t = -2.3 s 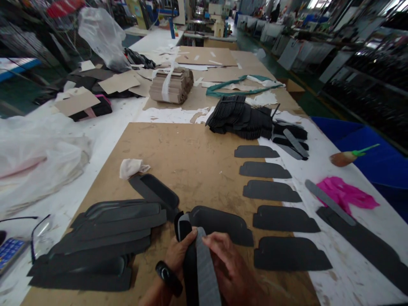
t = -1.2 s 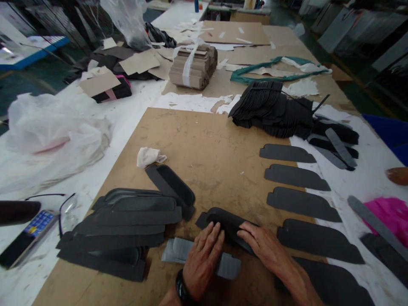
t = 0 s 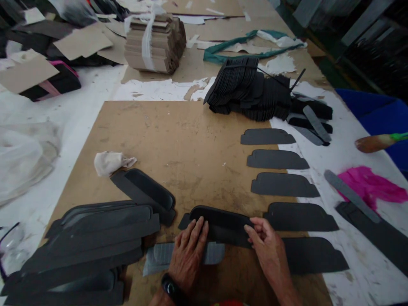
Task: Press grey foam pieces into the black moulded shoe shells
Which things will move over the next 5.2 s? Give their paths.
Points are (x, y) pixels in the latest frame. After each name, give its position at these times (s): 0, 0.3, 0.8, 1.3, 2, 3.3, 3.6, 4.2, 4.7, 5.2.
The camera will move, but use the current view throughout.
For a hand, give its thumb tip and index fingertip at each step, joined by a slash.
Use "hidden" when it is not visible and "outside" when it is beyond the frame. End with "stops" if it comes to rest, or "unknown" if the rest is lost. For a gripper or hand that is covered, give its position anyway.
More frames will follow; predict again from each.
stack of grey-and-black foam strips: (184, 256) (183, 255) (186, 254) (185, 255) (183, 254) (182, 255) (182, 254) (188, 265) (183, 256) (179, 248)
left hand: (193, 245)/(209, 224) (195, 244)/(210, 224) (194, 246)/(208, 226) (197, 245)/(208, 225) (196, 245)/(209, 225) (195, 244)/(208, 224) (195, 244)/(208, 224) (199, 252)/(214, 230) unknown
right hand: (249, 226)/(250, 222) (250, 226)/(253, 220) (250, 227)/(253, 221) (252, 229)/(254, 221) (253, 228)/(255, 218) (262, 231)/(261, 223) (252, 248)/(248, 231) (230, 244)/(233, 223) unknown

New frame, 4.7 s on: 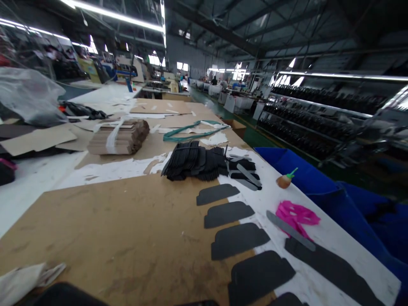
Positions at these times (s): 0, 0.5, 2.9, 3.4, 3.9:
black moulded shoe shell: (284, 301) (284, 301) (284, 301) (284, 301) outside
grey-and-black foam strip: outside outside (89, 294) stops

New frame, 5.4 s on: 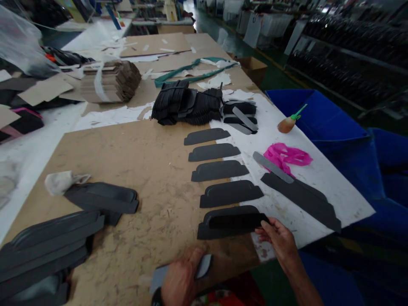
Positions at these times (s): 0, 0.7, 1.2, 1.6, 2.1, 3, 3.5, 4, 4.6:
stack of grey-and-black foam strips: (181, 273) (193, 252) (194, 250) (181, 256) (159, 271) (158, 268) (156, 269) (156, 269) (144, 283)
black moulded shoe shell: (231, 223) (230, 222) (231, 221) (219, 226) (197, 235) (197, 231) (196, 232) (199, 231) (201, 232)
grey-and-black foam strip: (236, 222) (232, 217) (232, 217) (220, 221) (200, 227) stops
left hand: (200, 271)/(208, 254) (208, 246)/(222, 227) (207, 246)/(222, 228) (193, 252)/(209, 232) (173, 262)/(186, 239) (174, 260)/(185, 236) (174, 261)/(186, 237) (169, 263)/(185, 237) (157, 280)/(174, 248)
right hand: (261, 222)/(261, 221) (254, 215)/(256, 215) (255, 214)/(258, 216) (244, 218)/(246, 220) (221, 223)/(226, 225) (222, 220)/(226, 225) (223, 220)/(229, 223) (238, 219)/(237, 215) (207, 241)/(204, 228)

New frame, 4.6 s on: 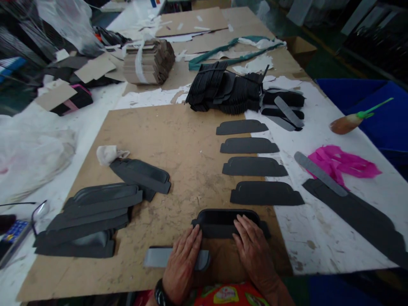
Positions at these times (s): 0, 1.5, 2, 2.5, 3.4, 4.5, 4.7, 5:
stack of grey-and-black foam strips: (177, 258) hidden (238, 247) (237, 238) (234, 220) (251, 193) (243, 200) (230, 212)
black moulded shoe shell: (229, 224) (223, 218) (234, 219) stops
grey-and-black foam strip: (229, 218) (223, 213) (236, 209) stops
grey-and-black foam strip: hidden hidden hidden (272, 225) (257, 210) (268, 192) (290, 203) (314, 196)
right hand: (237, 235)/(234, 221) (256, 227)/(250, 222) (254, 245)/(243, 243) (279, 214)/(277, 217) (286, 226)/(289, 228) (276, 207)/(266, 191) (298, 199)/(285, 196) (338, 205)/(327, 199)

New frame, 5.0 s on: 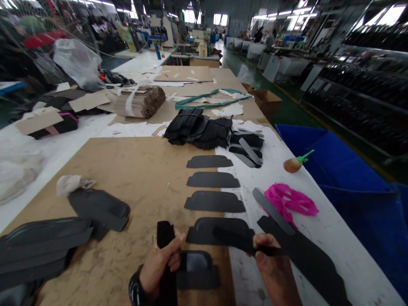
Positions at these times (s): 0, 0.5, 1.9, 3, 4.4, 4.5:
stack of grey-and-black foam strips: (167, 259) (197, 239) (152, 262) (153, 260) stops
black moulded shoe shell: (217, 230) (217, 230) (199, 231) (193, 233) stops
grey-and-black foam strip: (245, 241) (214, 251) (201, 225) (192, 226) (194, 223) (193, 223)
left hand: (187, 236)/(183, 241) (216, 241)/(212, 248) (167, 259)/(185, 243) (169, 255)/(183, 239) stops
right hand: (259, 252)/(257, 244) (233, 256)/(232, 233) (224, 226)/(228, 227) (211, 226)/(217, 228) (216, 224)/(222, 222) (216, 224)/(223, 223)

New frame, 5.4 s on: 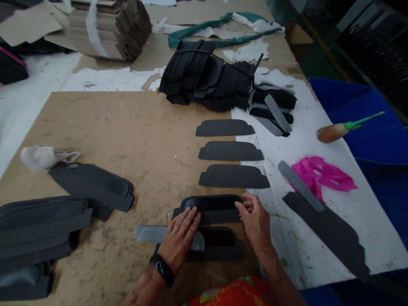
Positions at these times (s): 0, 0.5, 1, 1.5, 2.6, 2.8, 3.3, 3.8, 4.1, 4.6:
stack of grey-and-black foam strips: (169, 237) (170, 236) (170, 232) (172, 239) (190, 208) (193, 204) (201, 200) (237, 216) (203, 206) (205, 201)
black moulded shoe shell: (211, 209) (213, 209) (213, 210) (221, 208) stops
grey-and-black foam strip: hidden hidden hidden hidden (227, 201) (235, 188) (236, 185) (230, 187) (224, 189) (238, 174)
left hand: (183, 233)/(200, 215) (184, 232)/(202, 214) (184, 228)/(200, 210) (182, 234)/(200, 209) (197, 210)/(211, 202) (188, 205)/(196, 206) (198, 199)/(209, 182) (241, 210)/(246, 198) (217, 185)/(220, 200) (206, 199)/(223, 182)
right hand: (239, 202)/(243, 197) (253, 203)/(253, 197) (234, 221)/(225, 210) (238, 229)/(228, 223) (257, 199)/(250, 192) (263, 186)/(257, 185) (266, 185)/(261, 182) (268, 211)/(279, 184) (248, 196)/(241, 194) (260, 173)/(255, 170)

